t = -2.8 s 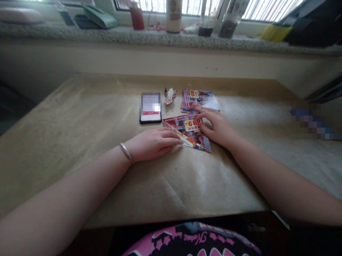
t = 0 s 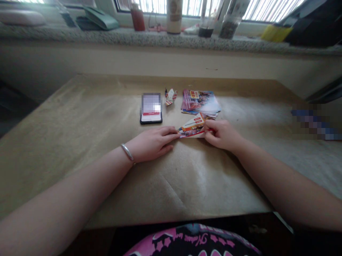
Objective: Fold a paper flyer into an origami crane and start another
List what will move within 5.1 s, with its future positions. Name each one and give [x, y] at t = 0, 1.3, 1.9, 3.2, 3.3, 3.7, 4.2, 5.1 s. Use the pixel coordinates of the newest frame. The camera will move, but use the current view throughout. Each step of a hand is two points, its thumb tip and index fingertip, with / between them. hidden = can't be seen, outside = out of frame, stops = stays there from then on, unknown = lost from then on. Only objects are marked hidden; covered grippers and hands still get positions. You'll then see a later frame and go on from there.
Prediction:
partly folded colorful paper flyer: [194, 127] [191, 128] [189, 129] [189, 128] [188, 128] [187, 129] stops
right hand: [205, 134]/[210, 137] [195, 131]/[194, 130] [188, 131]/[191, 131] [187, 130]/[191, 130] [186, 129]/[190, 130] [184, 130]/[188, 132] stops

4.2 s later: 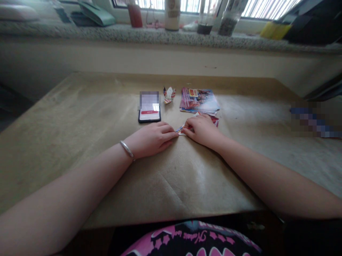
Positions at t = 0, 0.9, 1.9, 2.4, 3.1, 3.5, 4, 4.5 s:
right hand: [183, 129]/[187, 131] [183, 130]/[187, 131] [184, 130]/[187, 131] [180, 130]/[184, 132] [184, 131]/[186, 131] [186, 131]/[188, 130] [183, 137]/[180, 137] [182, 138]/[176, 137]

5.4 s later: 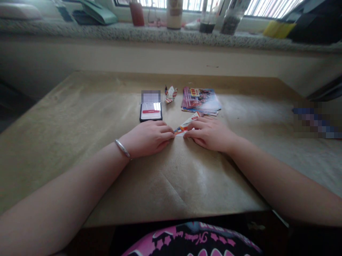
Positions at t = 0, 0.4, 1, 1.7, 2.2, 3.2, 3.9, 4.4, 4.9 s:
left hand: [170, 141]/[174, 139] [170, 142]/[170, 142] [172, 144]/[175, 140] [169, 144]/[173, 142] [168, 143]/[172, 142] stops
right hand: [191, 137]/[185, 137] [189, 137]/[183, 138] [193, 136]/[187, 137] [201, 136]/[192, 137] [203, 137]/[194, 137] [216, 136]/[203, 136] [218, 135]/[208, 137] [220, 133]/[213, 137] [205, 133]/[203, 127]

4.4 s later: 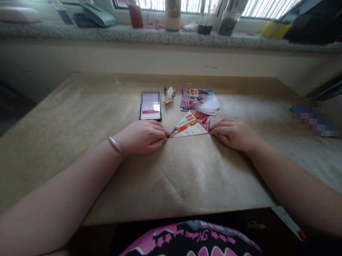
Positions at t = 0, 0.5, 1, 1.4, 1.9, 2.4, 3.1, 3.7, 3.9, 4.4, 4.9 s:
partly folded colorful paper flyer: [191, 124] [188, 127] [179, 128] [179, 128] [180, 126] [183, 128] [183, 134] stops
left hand: [163, 141]/[167, 143] [166, 141]/[169, 142] [168, 140]/[175, 133] [167, 147]/[176, 136] [168, 146]/[176, 135] [169, 147]/[176, 135] [168, 137]/[183, 136] [169, 139]/[180, 139] [169, 137]/[178, 138] [169, 140]/[176, 135] [167, 137]/[181, 136]
right hand: [218, 132]/[211, 136] [203, 132]/[201, 127] [195, 127]/[190, 125] [195, 125]/[189, 123] [198, 118]/[195, 124] [198, 123]/[199, 130] [195, 139]/[190, 131] [193, 139]/[187, 134] [193, 139]/[187, 133] [189, 132]/[186, 120] [189, 132]/[181, 119]

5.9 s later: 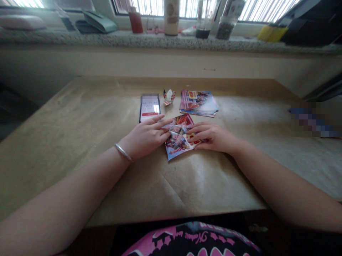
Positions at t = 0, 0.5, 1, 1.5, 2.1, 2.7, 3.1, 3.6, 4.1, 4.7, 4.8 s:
partly folded colorful paper flyer: [180, 137] [180, 133] [178, 133] [175, 127] [175, 125] [174, 126] [174, 126] [175, 133] [173, 131] [174, 129] [174, 127]
left hand: [166, 136]/[171, 136] [162, 139]/[167, 139] [161, 142]/[159, 142] [162, 136]/[159, 139] [165, 130]/[161, 112] [154, 132]/[155, 126] [158, 133]/[161, 132] [162, 139]/[169, 139] [161, 145]/[168, 139] [166, 146]/[167, 144] [165, 145]/[166, 144]
right hand: [194, 149]/[188, 143] [200, 136]/[193, 137] [197, 137]/[192, 137] [194, 134]/[193, 136] [186, 131]/[195, 130] [195, 132]/[195, 131] [197, 136]/[196, 137] [197, 139]/[194, 140] [192, 141]/[188, 138] [188, 143]/[185, 144] [188, 142]/[186, 144]

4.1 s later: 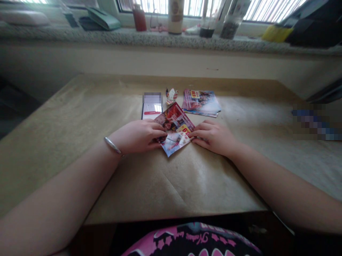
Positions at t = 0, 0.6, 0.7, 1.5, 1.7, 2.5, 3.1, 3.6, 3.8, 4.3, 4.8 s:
partly folded colorful paper flyer: [174, 129] [175, 127] [175, 126] [173, 126] [172, 126] [174, 127] [176, 121] stops
left hand: [163, 143]/[169, 137] [168, 145]/[169, 143] [167, 144]/[168, 143] [169, 132]/[166, 139] [169, 133]/[165, 136] [165, 131]/[160, 133] [171, 138]/[172, 136] [171, 137]/[171, 135] [172, 137]/[170, 135] [172, 137]/[170, 135] [173, 138]/[174, 133]
right hand: [193, 141]/[189, 138] [189, 142]/[186, 144] [189, 141]/[187, 143] [186, 140]/[185, 141] [188, 137]/[185, 137] [188, 139]/[180, 138] [191, 135]/[183, 134] [191, 134]/[184, 132] [190, 134]/[186, 135] stops

